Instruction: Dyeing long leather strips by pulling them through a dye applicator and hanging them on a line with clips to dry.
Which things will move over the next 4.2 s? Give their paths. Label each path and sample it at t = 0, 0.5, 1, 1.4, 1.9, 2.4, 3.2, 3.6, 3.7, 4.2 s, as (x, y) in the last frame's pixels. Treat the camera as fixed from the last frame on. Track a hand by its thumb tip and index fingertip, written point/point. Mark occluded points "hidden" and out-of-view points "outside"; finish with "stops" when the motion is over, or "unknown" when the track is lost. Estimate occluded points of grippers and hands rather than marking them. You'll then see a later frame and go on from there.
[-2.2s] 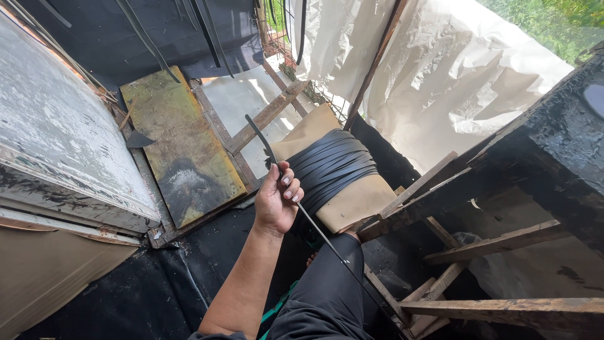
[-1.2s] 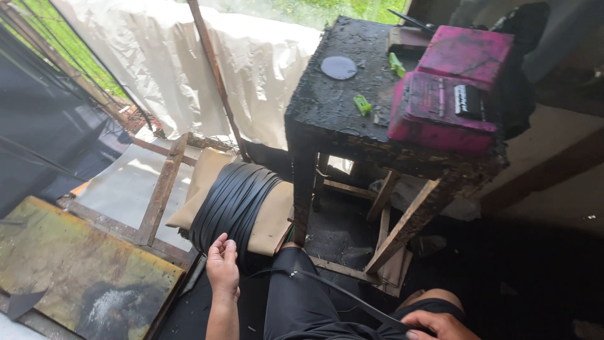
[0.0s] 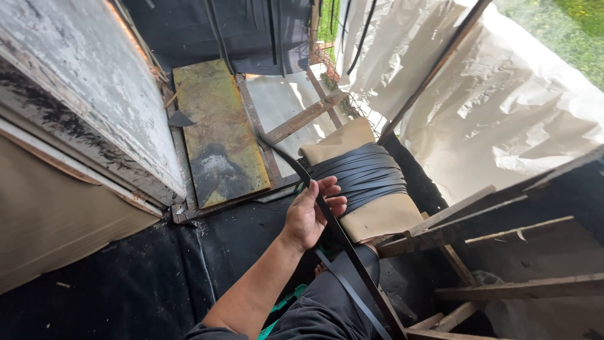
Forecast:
long black leather strip: (332, 222) (278, 205) outside outside outside outside outside outside outside outside
left hand: (312, 182)/(333, 179) (246, 166)/(260, 159) outside outside (508, 267)/(506, 250) (589, 109)/outside (593, 62)/(591, 49) (580, 86)/(573, 79) (591, 84)/(570, 83) (586, 98)/(588, 98)

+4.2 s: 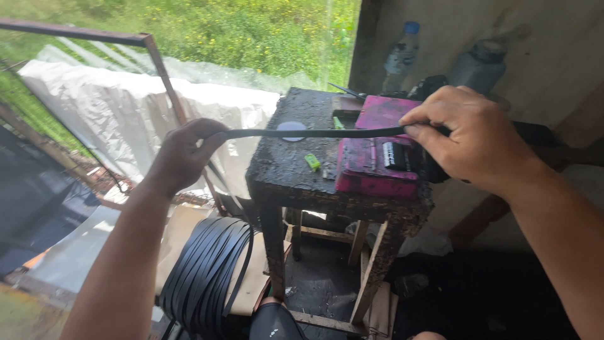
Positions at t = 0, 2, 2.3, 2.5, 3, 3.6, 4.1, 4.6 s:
long black leather strip: (260, 133) (217, 103) (233, 117) (229, 126) (230, 132) (189, 86) (227, 133) (329, 137)
left hand: (222, 135)/(228, 131) (182, 104)/(178, 97) (185, 113)/(184, 111) (183, 127)/(183, 123) (171, 133)/(176, 140) (123, 75)/(120, 75) (174, 133)/(176, 129) (310, 146)/(312, 125)

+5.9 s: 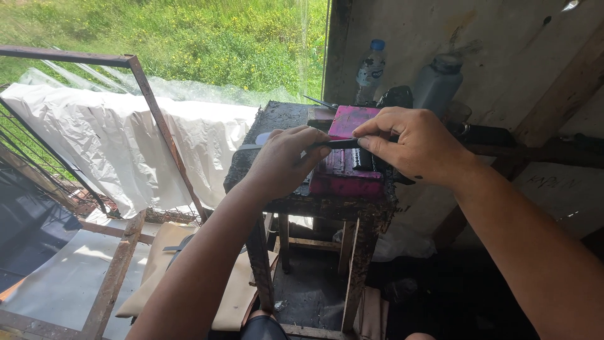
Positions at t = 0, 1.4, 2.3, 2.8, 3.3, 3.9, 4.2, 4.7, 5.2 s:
long black leather strip: (332, 144) (306, 168) (316, 172) (343, 152) (337, 154) (319, 154) (308, 156) (308, 165) (300, 155)
green plastic clip: (286, 170) (286, 170) (286, 170) (286, 170) (286, 170) (286, 170) (286, 170) (284, 160) (282, 150)
left hand: (329, 148)/(330, 141) (322, 185)/(303, 167) (331, 186)/(309, 171) (332, 158)/(330, 150) (326, 159)/(332, 146) (298, 154)/(310, 146) (282, 138)/(295, 144) (290, 163)/(294, 157) (269, 174)/(271, 153)
right hand: (363, 140)/(356, 135) (382, 196)/(391, 140) (413, 197)/(415, 173) (386, 152)/(376, 137) (364, 152)/(355, 147) (352, 149)/(343, 149) (353, 149)/(344, 148) (356, 157)/(347, 156) (358, 141)/(351, 140)

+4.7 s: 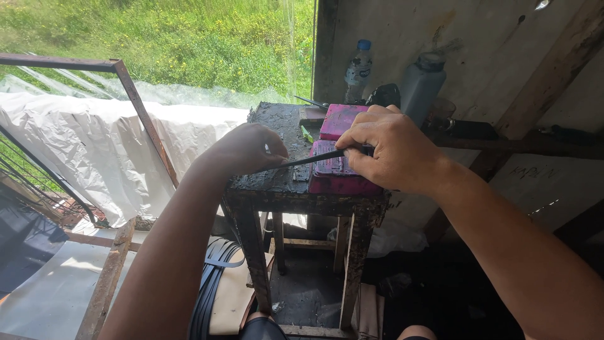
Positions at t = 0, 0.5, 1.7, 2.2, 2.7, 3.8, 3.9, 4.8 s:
long black leather strip: (302, 161) (294, 151) (258, 152) (270, 150) (270, 146) (242, 152) (242, 152) (247, 158)
left hand: (283, 161)/(287, 155) (264, 171)/(265, 152) (226, 158)/(228, 153) (243, 155)/(243, 144) (231, 154)/(231, 146) (204, 155)/(206, 148) (204, 155)/(206, 148) (212, 163)/(214, 157)
right hand: (349, 151)/(340, 151) (350, 136)/(343, 135) (375, 139)/(367, 134) unknown

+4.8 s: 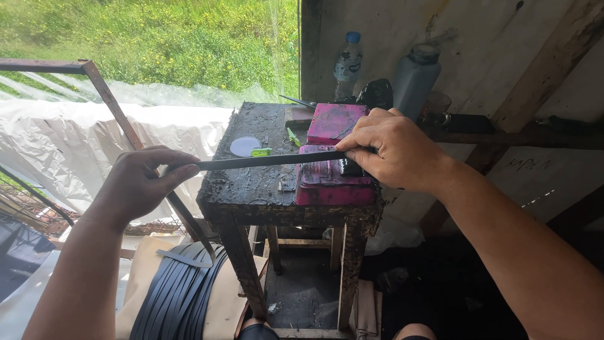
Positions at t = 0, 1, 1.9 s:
long black leather strip: (231, 163) (320, 157) (341, 158)
left hand: (194, 170)/(197, 163) (308, 156)/(311, 150) (328, 160)/(331, 154)
right hand: (347, 156)/(337, 150) (346, 151)/(337, 154) (382, 158)/(372, 152)

